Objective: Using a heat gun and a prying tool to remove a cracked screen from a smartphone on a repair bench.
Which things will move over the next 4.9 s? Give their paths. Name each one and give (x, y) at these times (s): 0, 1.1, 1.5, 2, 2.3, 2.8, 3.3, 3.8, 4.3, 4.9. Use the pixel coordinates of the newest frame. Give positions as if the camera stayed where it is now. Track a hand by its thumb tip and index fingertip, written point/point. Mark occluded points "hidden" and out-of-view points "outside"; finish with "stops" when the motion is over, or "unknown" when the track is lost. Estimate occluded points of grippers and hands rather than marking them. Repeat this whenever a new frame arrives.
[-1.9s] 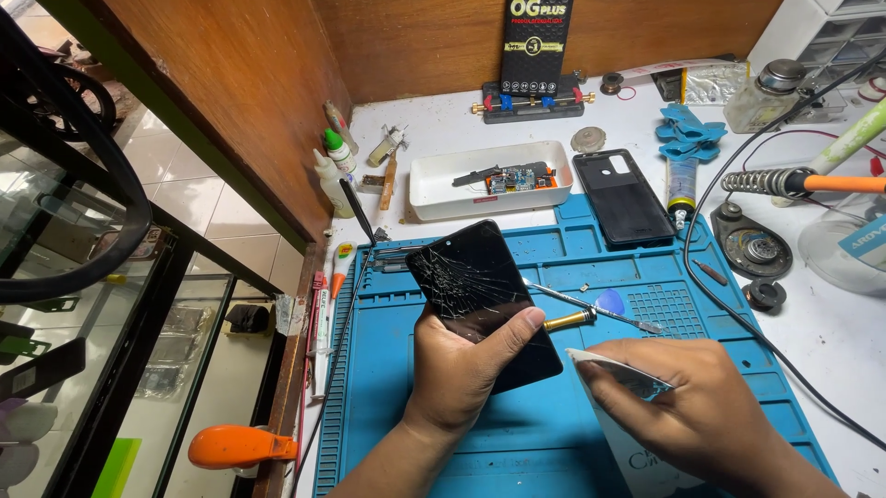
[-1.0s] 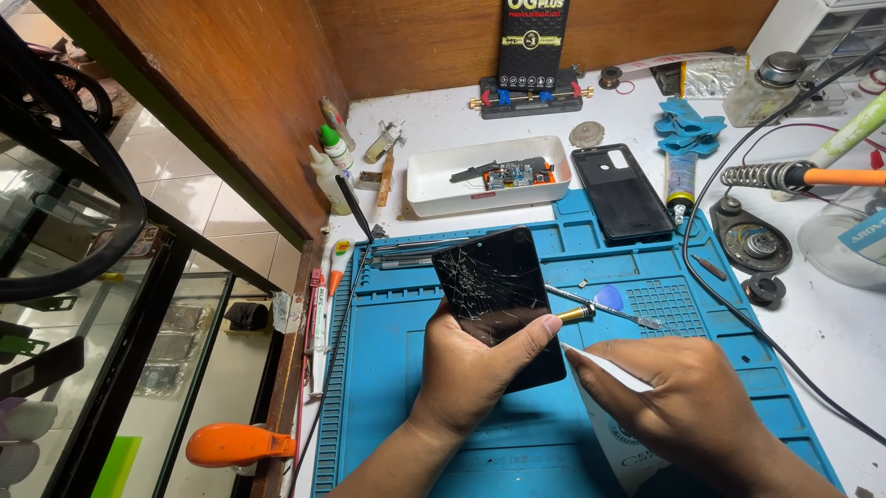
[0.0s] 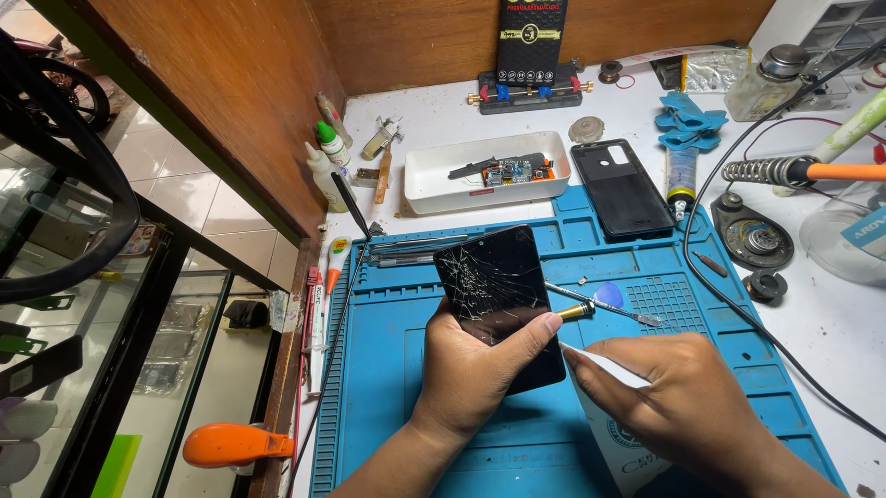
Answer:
thin printed plastic prying sheet: (622, 418) (622, 424) (617, 437) (640, 413) (641, 428) (647, 440) (632, 437) (631, 432) (621, 428) (640, 434)
left hand: (553, 320)/(544, 309) (550, 317)/(535, 307) (545, 308)/(523, 295) (537, 308)/(515, 295) (542, 311)/(523, 298) (546, 315)/(525, 301) (546, 316)/(522, 293) (539, 306)/(515, 289) (540, 308)/(520, 294) (528, 298)/(505, 286)
right hand: (579, 367)/(586, 389) (572, 369)/(624, 400) (577, 382)/(624, 406) (589, 364)/(568, 365) (573, 364)/(574, 380) (572, 366)/(575, 374) (572, 371)/(574, 366) (579, 366)/(578, 363) (571, 365)/(573, 370) (574, 371)/(580, 386)

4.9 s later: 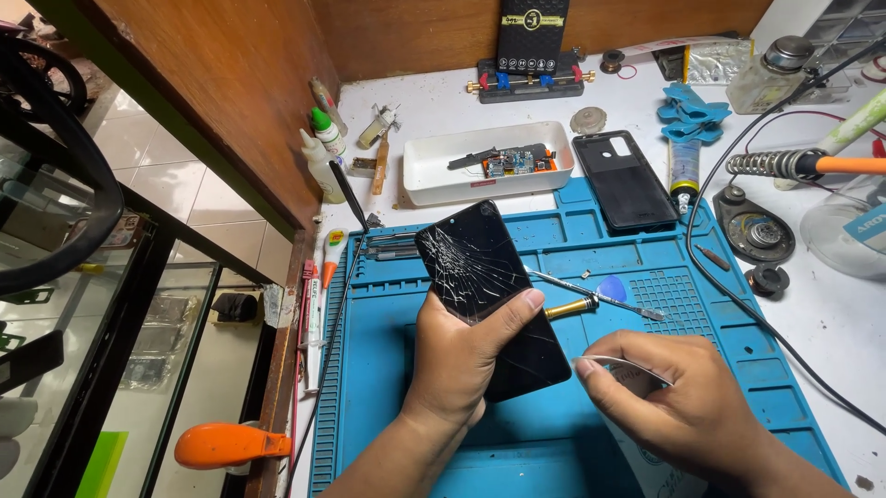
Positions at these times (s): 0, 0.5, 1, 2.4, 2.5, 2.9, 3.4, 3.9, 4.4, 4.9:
black smartphone with cracked screen: (494, 300) (495, 301) (501, 295) (505, 299) (509, 299) (515, 305) stops
thin printed plastic prying sheet: (651, 432) (628, 440) (621, 446) (647, 446) (637, 444) (635, 441) (634, 436) (629, 431) stops
left hand: (538, 294)/(514, 281) (528, 287)/(512, 260) (500, 308)/(545, 280) (557, 343)/(553, 305) (560, 345)/(555, 304) (570, 352)/(563, 312) (575, 349)/(573, 332) (570, 340)/(573, 332) stops
right hand: (583, 368)/(588, 383) (573, 399)/(573, 402) (569, 422)/(570, 422) (597, 415)/(595, 418) (594, 415)/(590, 408) (594, 404)/(589, 392) (592, 393)/(592, 384) (590, 386)/(591, 376) stops

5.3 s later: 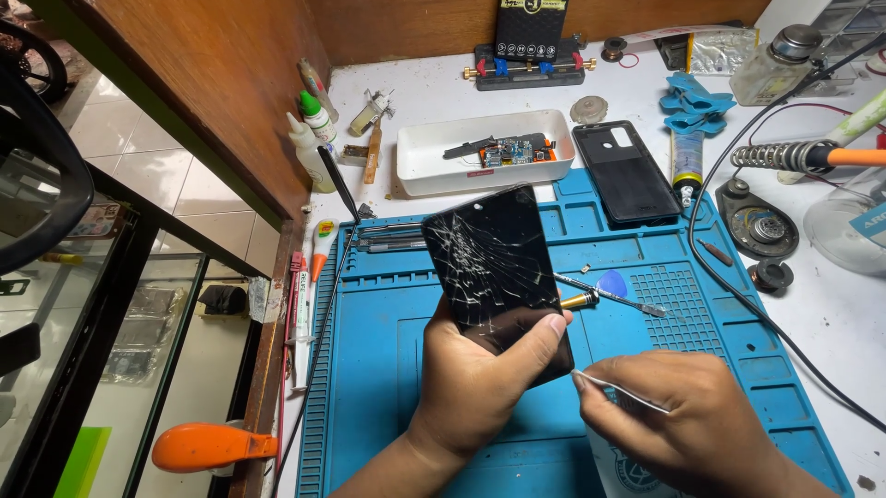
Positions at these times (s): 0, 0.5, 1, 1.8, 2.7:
black smartphone with cracked screen: (500, 290) (498, 287) (498, 292) (507, 309) (496, 300)
thin printed plastic prying sheet: (626, 437) (617, 444) (600, 444) (585, 421) (792, 355)
left hand: (558, 322)/(556, 310) (538, 305)/(533, 275) (540, 317)/(545, 288) (535, 343)/(557, 310) (550, 340)/(552, 310)
right hand: (581, 392)/(581, 386) (590, 414)/(573, 396) (599, 370)/(575, 331) (617, 385)/(573, 378) (658, 320)/(676, 317)

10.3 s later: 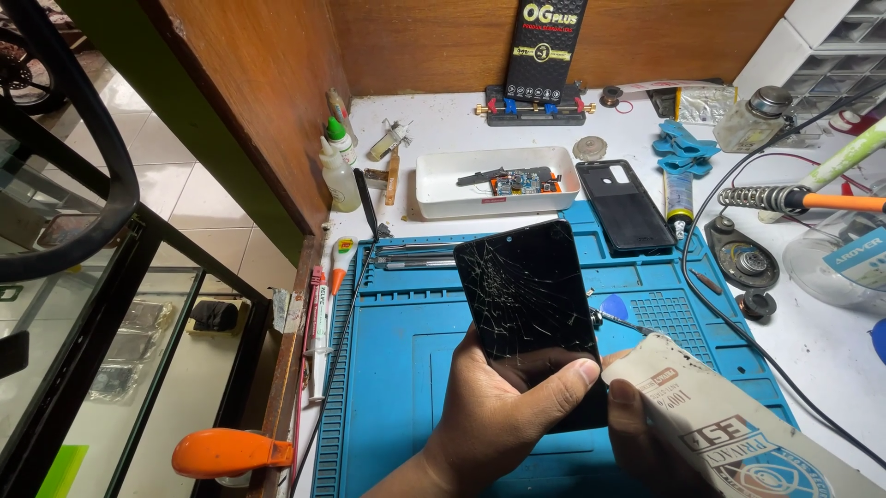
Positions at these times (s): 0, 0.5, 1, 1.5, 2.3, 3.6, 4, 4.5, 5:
black smartphone with cracked screen: (534, 325) (537, 334) (542, 340) (565, 358) (577, 365) (578, 365) (578, 365) (576, 366) (591, 377)
thin printed plastic prying sheet: hidden hidden (750, 397) (773, 382) (781, 386) (774, 397) (776, 400) (771, 407) (811, 325)
left hand: (592, 365)/(584, 350) (592, 373)/(590, 362) (579, 360)/(580, 354) (595, 378)/(600, 375) (603, 392)/(601, 393) (606, 390)/(605, 392) (607, 391)/(607, 394) (606, 392)/(604, 391) (604, 409)/(587, 402)

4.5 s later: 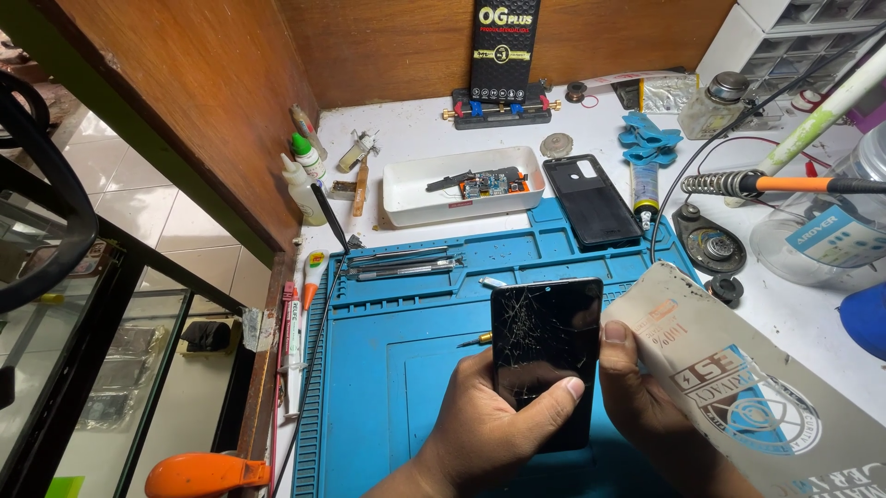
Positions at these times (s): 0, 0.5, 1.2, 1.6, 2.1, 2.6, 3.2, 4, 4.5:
black smartphone with cracked screen: (544, 362) (560, 373) (563, 373) (561, 373) (561, 374) (561, 376) (561, 383) stops
thin printed plastic prying sheet: (738, 390) (767, 306) (745, 311) (738, 334) (728, 345) (729, 337) (731, 386) (729, 399) (727, 405)
left hand: (574, 387)/(573, 386) (574, 404)/(557, 398) (581, 407)/(552, 406) (583, 403)/(551, 408) (581, 403)/(546, 409) (576, 408)/(556, 408) (582, 424)/(565, 404) stops
right hand: (604, 333)/(584, 319) (638, 324)/(624, 289) (612, 320)/(581, 300) (605, 314)/(598, 306) (603, 314)/(602, 302) (602, 316)/(595, 310) (606, 332)/(601, 327) (605, 350)/(602, 344) (601, 348)/(601, 348)

